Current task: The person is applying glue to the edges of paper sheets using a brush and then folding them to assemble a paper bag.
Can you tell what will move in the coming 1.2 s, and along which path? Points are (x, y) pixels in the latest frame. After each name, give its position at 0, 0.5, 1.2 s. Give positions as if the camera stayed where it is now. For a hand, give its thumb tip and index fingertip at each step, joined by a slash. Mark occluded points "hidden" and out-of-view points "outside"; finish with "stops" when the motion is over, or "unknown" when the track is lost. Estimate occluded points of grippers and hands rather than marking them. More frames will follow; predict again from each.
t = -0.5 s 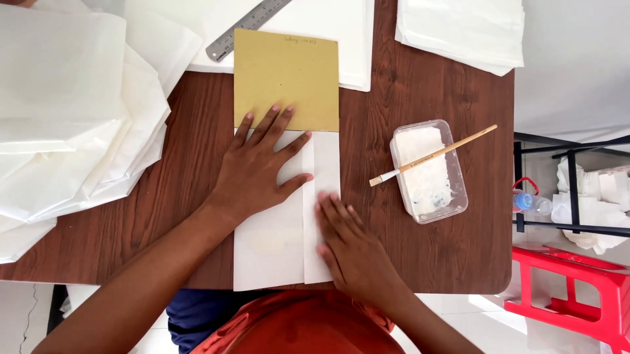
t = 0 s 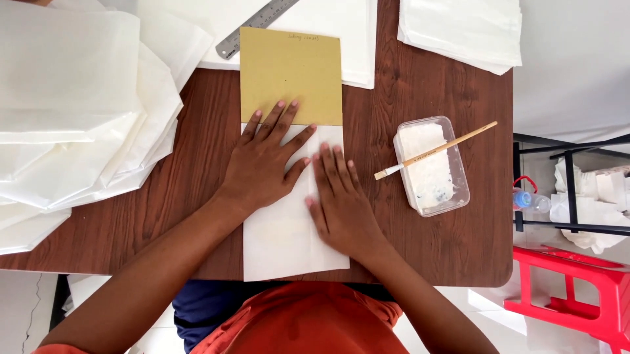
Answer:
left hand: (306, 159)/(315, 128) (293, 150)/(310, 131) (293, 149)/(311, 126)
right hand: (309, 199)/(313, 157) (308, 297)/(299, 249) (297, 202)/(302, 155)

